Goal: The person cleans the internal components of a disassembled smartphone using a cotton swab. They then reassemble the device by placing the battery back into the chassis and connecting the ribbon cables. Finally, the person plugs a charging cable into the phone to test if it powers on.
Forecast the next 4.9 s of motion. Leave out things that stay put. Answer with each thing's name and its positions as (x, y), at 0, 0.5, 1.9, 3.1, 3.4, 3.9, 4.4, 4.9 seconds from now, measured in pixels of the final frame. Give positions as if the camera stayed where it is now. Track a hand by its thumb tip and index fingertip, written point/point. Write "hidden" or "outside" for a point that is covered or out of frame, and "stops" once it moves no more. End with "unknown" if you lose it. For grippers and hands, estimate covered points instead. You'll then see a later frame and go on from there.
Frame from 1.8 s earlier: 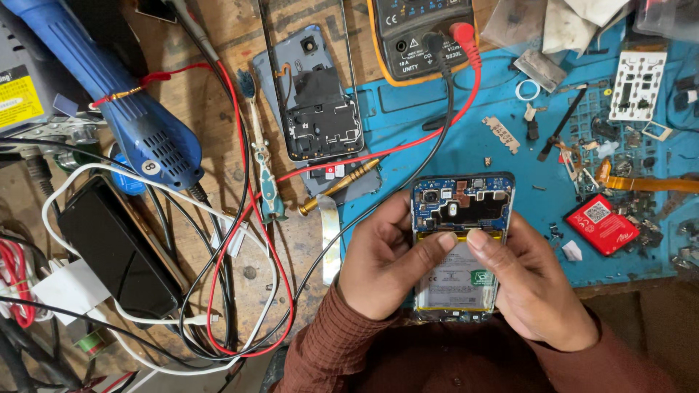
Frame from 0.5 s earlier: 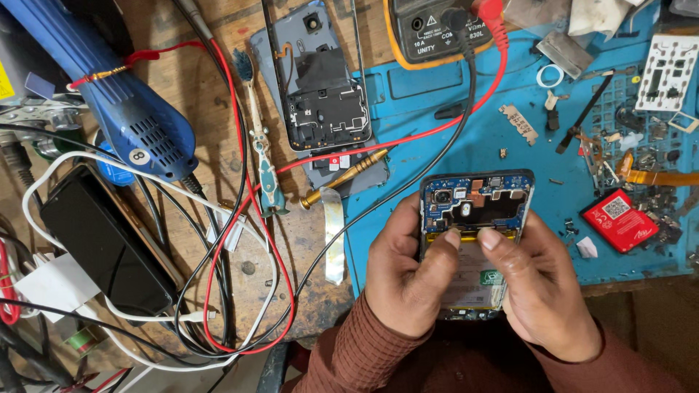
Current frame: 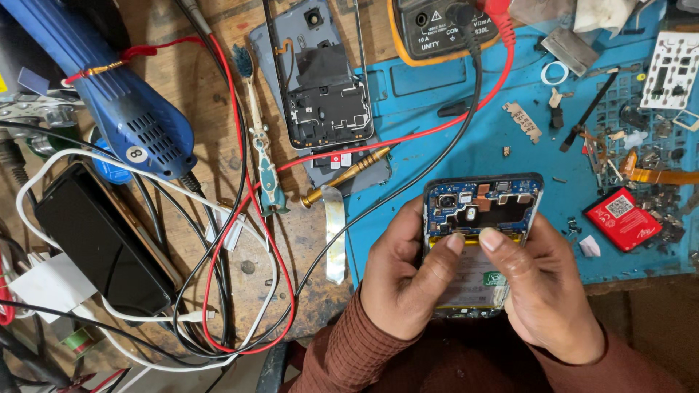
left hand: (455, 242)/(459, 194) (463, 249)/(460, 201) (475, 235)/(461, 204) (476, 238)/(468, 205) (475, 240)/(467, 208) (471, 243)/(463, 208) (451, 241)/(458, 197) (448, 242)/(455, 199)
right hand: (494, 237)/(482, 210) (496, 238)/(481, 211) (500, 235)/(479, 218) (512, 234)/(480, 210) (510, 238)/(481, 213) (509, 236)/(475, 209) (478, 244)/(472, 214) (475, 243)/(471, 214)

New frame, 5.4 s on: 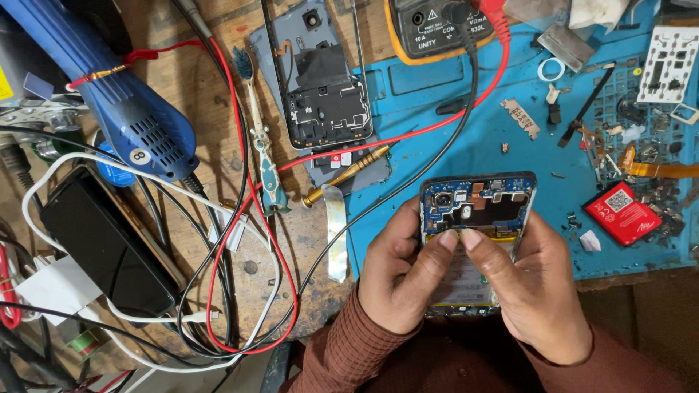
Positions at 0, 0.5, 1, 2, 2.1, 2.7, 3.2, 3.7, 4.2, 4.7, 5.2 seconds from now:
opened smartphone with exposed battery: (473, 245) (473, 244) (472, 244) (469, 244) (471, 243) (469, 245) (467, 247) (477, 279) (489, 300) (515, 337) (503, 323)
left hand: (447, 240)/(453, 193) (445, 241)/(455, 194) (446, 240)/(455, 196) (450, 235)/(454, 192) (449, 234)/(454, 194) (453, 233)/(450, 184) (451, 230)/(444, 185) (463, 249)/(461, 209) (468, 286)/(469, 226) (486, 339)/(493, 268) (484, 332)/(471, 251)
right hand: (473, 237)/(469, 210) (472, 238)/(471, 209) (472, 238)/(469, 209) (473, 235)/(468, 208) (472, 234)/(469, 208) (476, 236)/(469, 207) (476, 249)/(467, 205) (490, 274)/(473, 233) (507, 290)/(491, 260) (519, 325)/(514, 283) (512, 307)/(500, 270)

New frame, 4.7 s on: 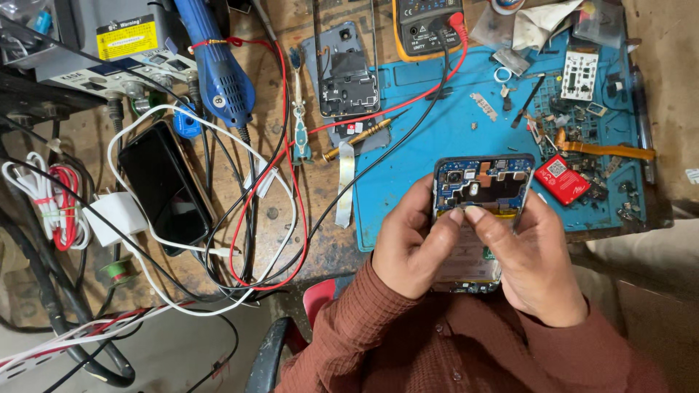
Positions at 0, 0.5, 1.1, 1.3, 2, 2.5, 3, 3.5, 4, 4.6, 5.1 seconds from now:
opened smartphone with exposed battery: (476, 223) (469, 221) (454, 171) (463, 175) (434, 165) (420, 170) (420, 159) (434, 153) (445, 150) (445, 141) (447, 141)
left hand: (455, 216)/(460, 172) (454, 215)/(447, 167) (420, 241)/(409, 213) (424, 249)/(422, 223) (405, 307)/(391, 289) (236, 340)/(227, 333) (158, 336)/(146, 332) (229, 292)/(221, 289) (150, 329)/(138, 329) (255, 295)/(255, 292) (267, 268)/(267, 265)
right hand: (479, 214)/(476, 190) (476, 210)/(468, 190) (497, 184)/(453, 156) (503, 200)/(434, 153) (480, 166)/(426, 134) (452, 177)/(409, 142) (441, 129)/(402, 129) (418, 126)/(386, 131) (445, 101)/(422, 105) (447, 104)/(428, 105) (457, 106)/(435, 108)

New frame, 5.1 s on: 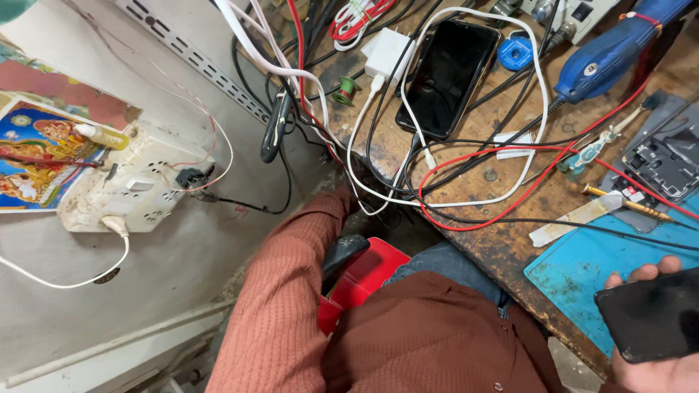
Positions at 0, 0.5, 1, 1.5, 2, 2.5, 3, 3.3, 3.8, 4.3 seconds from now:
opened smartphone with exposed battery: (653, 317) (657, 322) (652, 321) (649, 324) (644, 328) (670, 326) outside outside outside outside
white charging cable: hidden hidden hidden (316, 181) (286, 192) (365, 279) (512, 334) (644, 369) (560, 342) (580, 337)
left hand: (366, 203)/(365, 200) (386, 189)/(386, 186) (369, 210)/(369, 207) (338, 225)/(337, 221) (294, 212)/(289, 209) (332, 257)/(336, 261) outside outside (607, 389)/outside outside
right hand: outside/(689, 290) outside/(690, 295) outside/(686, 296) outside/(684, 301) (694, 319)/(679, 300) outside outside outside outside outside

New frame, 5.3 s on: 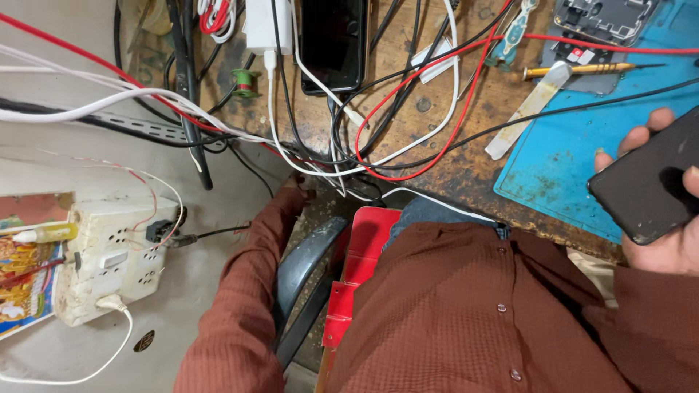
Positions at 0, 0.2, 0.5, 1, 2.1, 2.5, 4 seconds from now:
opened smartphone with exposed battery: (653, 180) (672, 177) (684, 174) (669, 176) (654, 187) (679, 173) outside
red charging cable: (109, 68) (109, 68) (109, 68) (109, 68) (295, 210) (349, 285) (552, 234)
left hand: (312, 184)/(312, 185) (333, 180)/(332, 179) (334, 175)/(333, 171) (341, 190)/(337, 183) (284, 230)/(277, 220) (337, 261)/(357, 245) (604, 246)/(596, 247)
right hand: (681, 178)/(692, 148) (684, 174)/outside (691, 180)/(697, 135) (680, 180)/(697, 143) (692, 177)/(693, 152) outside outside

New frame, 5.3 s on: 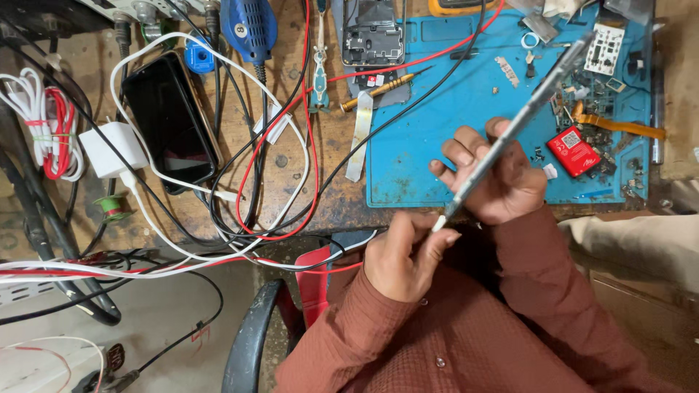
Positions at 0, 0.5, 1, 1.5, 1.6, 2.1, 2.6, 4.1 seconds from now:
opened smartphone with exposed battery: (516, 124) (534, 142) (526, 135) (484, 143) (484, 140) (477, 143) (475, 146) (471, 150)
red charging cable: (333, 270) (333, 272) (330, 268) (314, 260) (320, 256) stops
left hand: (448, 232)/(430, 227) (456, 242)/(440, 236) (452, 236)/(431, 230) (433, 231)/(415, 221) (434, 236)/(418, 228) (439, 231)/(423, 237) (440, 228)/(421, 235) (438, 229)/(416, 241)
right hand: (509, 166)/(500, 142) (508, 163)/(509, 161) (499, 167)/(498, 157) (472, 164)/(470, 144) (471, 165)/(467, 145) (461, 174)/(458, 138) (459, 177)/(455, 140) (457, 179)/(451, 138)

